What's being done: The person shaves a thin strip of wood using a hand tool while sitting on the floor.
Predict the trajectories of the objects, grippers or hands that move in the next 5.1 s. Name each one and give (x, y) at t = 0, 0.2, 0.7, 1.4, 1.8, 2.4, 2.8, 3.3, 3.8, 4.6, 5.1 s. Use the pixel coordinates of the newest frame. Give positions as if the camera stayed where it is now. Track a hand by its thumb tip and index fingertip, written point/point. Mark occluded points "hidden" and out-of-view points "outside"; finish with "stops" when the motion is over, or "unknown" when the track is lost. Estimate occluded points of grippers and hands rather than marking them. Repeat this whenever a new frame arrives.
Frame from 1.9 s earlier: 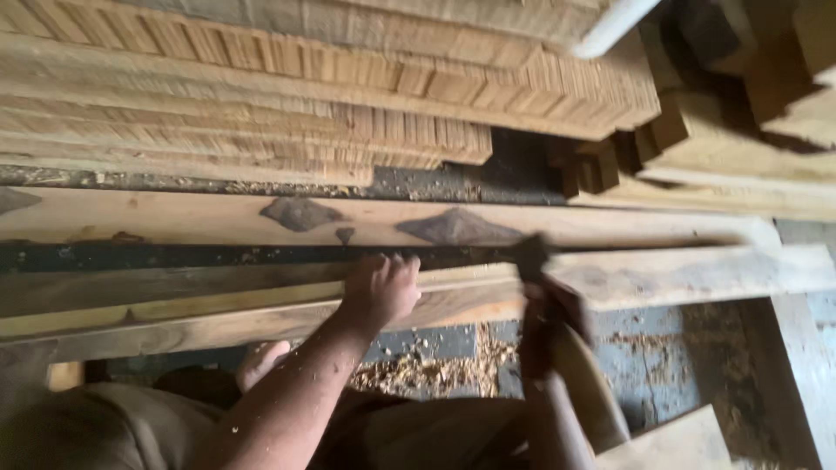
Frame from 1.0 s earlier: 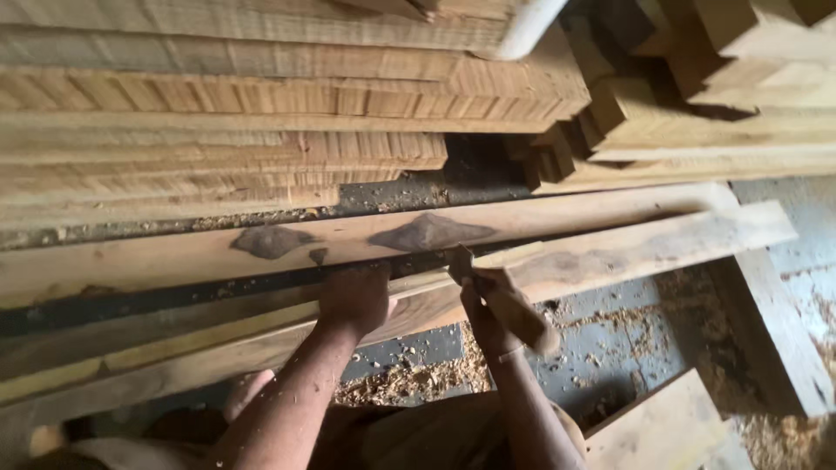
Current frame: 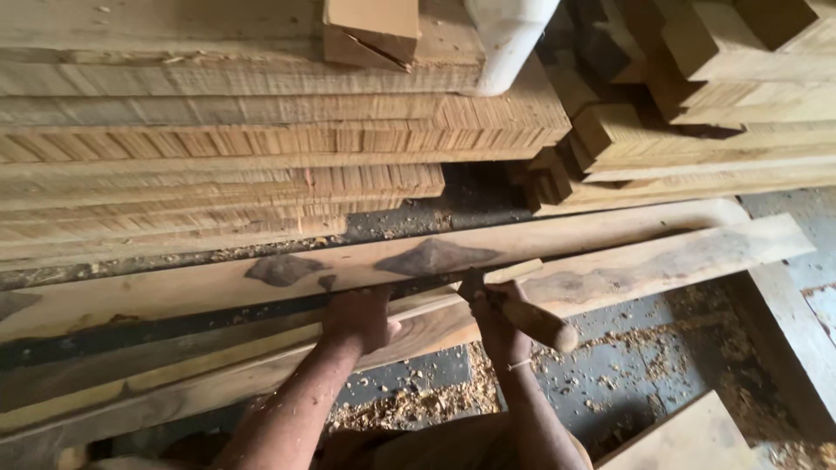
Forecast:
wide chisel with wooden handle: (509, 308) (515, 307) (521, 352) (501, 319) (522, 347) (517, 339) (498, 337) (564, 329) (521, 317) (525, 319) (548, 346)
long thin wood strip: (281, 343) (265, 350) (236, 375) (231, 366) (233, 363) (229, 365) (224, 362) (275, 355) (284, 358) (287, 355) (290, 350)
left hand: (394, 321)/(386, 296) (353, 341)/(343, 319) (330, 359)/(309, 336) (329, 348)/(307, 333) (327, 353)/(305, 335) (329, 351)/(305, 333) (320, 348)/(305, 337) (375, 346)/(353, 323) (378, 341)/(361, 320) (386, 341)/(369, 319) (388, 341)/(367, 322)
right hand: (479, 297)/(488, 289) (481, 297)/(491, 291) (482, 313)/(487, 302) (474, 300)/(479, 290) (480, 309)/(486, 299) (479, 305)/(489, 296) (465, 312)/(473, 304) (531, 294)/(541, 287) (502, 300)/(510, 293) (511, 307)/(519, 302) (511, 308)/(518, 303)

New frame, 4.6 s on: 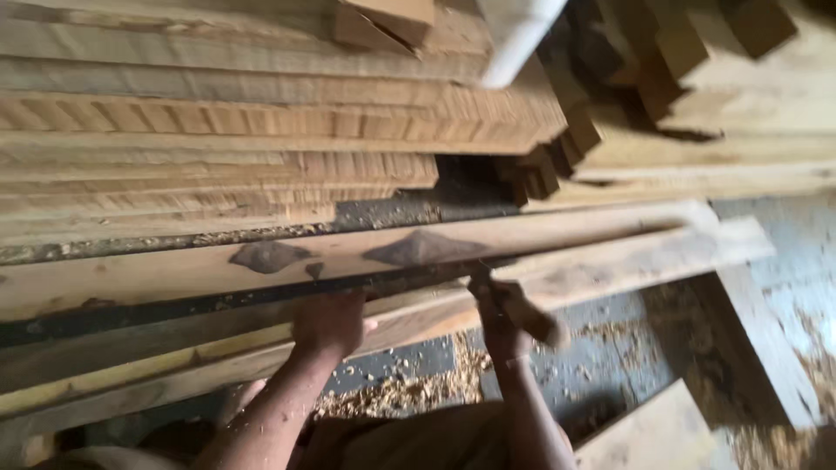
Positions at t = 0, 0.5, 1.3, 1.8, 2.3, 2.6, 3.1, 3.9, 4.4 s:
wide chisel with wooden handle: (511, 303) (532, 329) (553, 347) (547, 315) (530, 300) (555, 297) (609, 311) (535, 303) (554, 336)
long thin wood strip: (274, 334) (278, 329) (284, 336) (282, 338) (284, 342) (284, 340) (306, 350) (280, 330) (281, 333)
left hand: (374, 322)/(358, 300) (377, 322)/(356, 303) (381, 326)/(364, 290) (386, 319)/(366, 289) (380, 329)/(354, 309) (378, 321)/(357, 299) (403, 329)/(382, 297) (365, 323)/(355, 299) (365, 318)/(359, 300)
right hand: (498, 292)/(505, 286) (498, 292)/(505, 287) (494, 284)/(499, 277) (513, 282)/(521, 280) (507, 283)/(517, 278) (528, 273)/(538, 270) (570, 277)/(580, 276) (528, 288)/(537, 282) (524, 286)/(532, 282)

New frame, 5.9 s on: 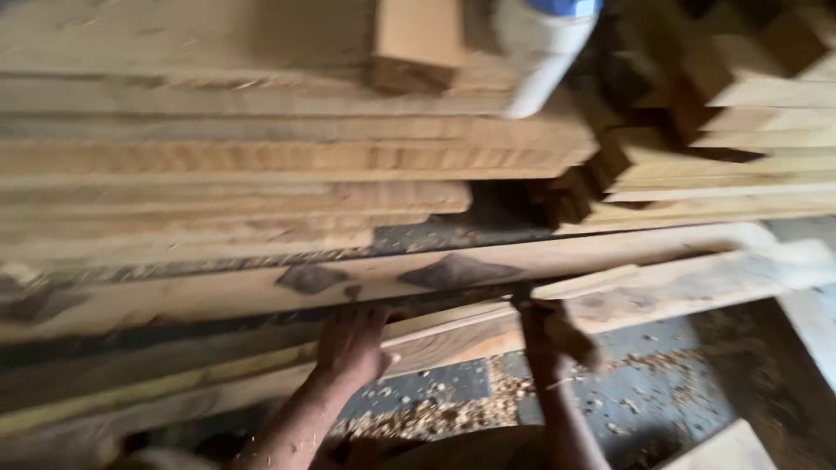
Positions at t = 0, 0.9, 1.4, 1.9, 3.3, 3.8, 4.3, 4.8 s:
wide chisel with wooden handle: (554, 325) (410, 373) (423, 367) (426, 362) (453, 370) (534, 374) (493, 388) (473, 402)
long thin wood strip: (303, 354) (207, 379) (205, 356) (222, 360) (223, 369) (233, 361) (385, 310) (413, 306)
left hand: (387, 352)/(379, 306) (307, 367)/(288, 345) (296, 351)/(284, 331) (305, 352)/(299, 339) (312, 369)/(296, 345) (333, 385)/(321, 320) (308, 354)/(316, 323) (300, 348)/(303, 317)
right hand: (521, 307)/(531, 304) (391, 344)/(402, 338) (387, 347)/(395, 342) (374, 337)/(385, 322) (417, 351)/(428, 341) (501, 351)/(501, 344) (469, 370)/(466, 375) (464, 385)/(449, 389)

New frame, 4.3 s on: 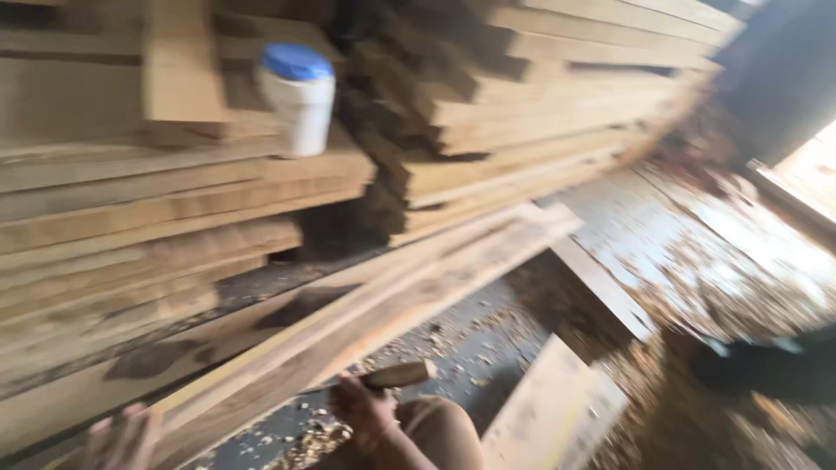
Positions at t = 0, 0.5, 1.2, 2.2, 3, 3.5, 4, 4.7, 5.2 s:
wide chisel with wooden handle: (372, 380) (355, 397) (343, 389) (344, 404) (430, 359) (319, 382) (316, 393) (353, 379) (367, 376)
long thin wood strip: (248, 354) (276, 338) (321, 307) (359, 314) (149, 376) outside outside outside outside
left hand: (166, 435)/(168, 398) (152, 429)/(147, 396) (256, 362)/(251, 333) (308, 348)/(296, 324) (253, 370)/(229, 358) (194, 440)/(170, 430) (200, 433)/(187, 417) (200, 448)/(178, 432) (200, 449)/(176, 426)
right hand: (346, 373)/(346, 380) (342, 387)/(330, 396) (388, 346)/(378, 353) (481, 317)/(468, 311) (378, 330)/(388, 316) (290, 375)/(287, 365) (309, 368)/(312, 357) (306, 371)/(306, 357) (321, 366)/(323, 357)

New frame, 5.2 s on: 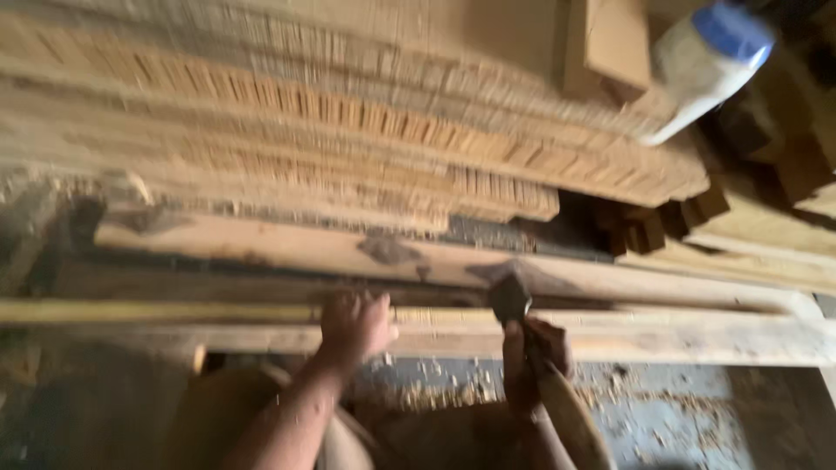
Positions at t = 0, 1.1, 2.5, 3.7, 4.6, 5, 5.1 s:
wide chisel with wooden handle: (543, 369) (544, 324) (475, 364) (525, 355) (527, 360) (550, 360) (533, 362)
long thin wood strip: (308, 313) (315, 286) (279, 304) (320, 314) (316, 309) stops
left hand: (389, 334)/(380, 305) (398, 330)/(393, 277) (352, 322)/(347, 312) (405, 321)/(395, 293) (402, 326)/(384, 296) (407, 318)/(391, 290) (407, 321)/(390, 294)
right hand: (507, 333)/(510, 326) (519, 298)/(519, 294) (434, 336)/(441, 325) (495, 319)/(504, 313) (498, 330)/(506, 323) (522, 325)/(531, 317) (526, 340)/(538, 332)

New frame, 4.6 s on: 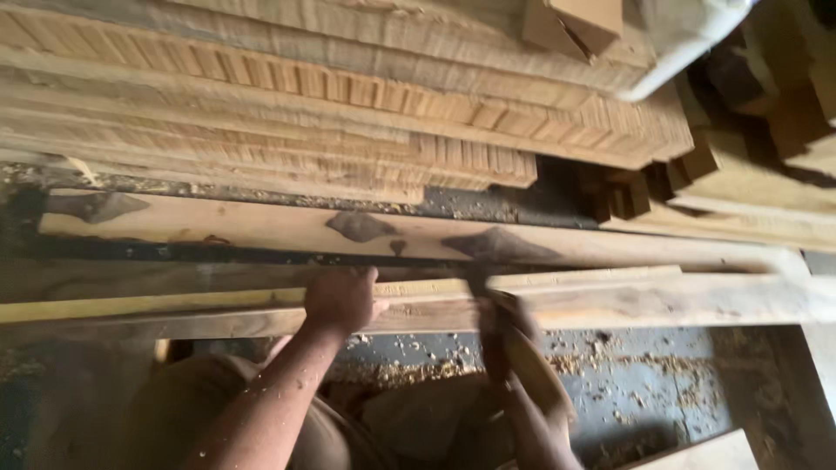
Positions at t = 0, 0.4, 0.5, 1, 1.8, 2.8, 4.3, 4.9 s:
wide chisel with wooden handle: (513, 339) (534, 339) (515, 342) (510, 336) (504, 315) (530, 313) (540, 312) (584, 331)
right hand: (483, 309)/(491, 302) (506, 304)/(514, 295) (508, 320)/(520, 311) (490, 305)/(503, 295) (493, 299)/(498, 287) (515, 296)/(526, 288) (520, 293)/(528, 284) (544, 288)/(557, 283)

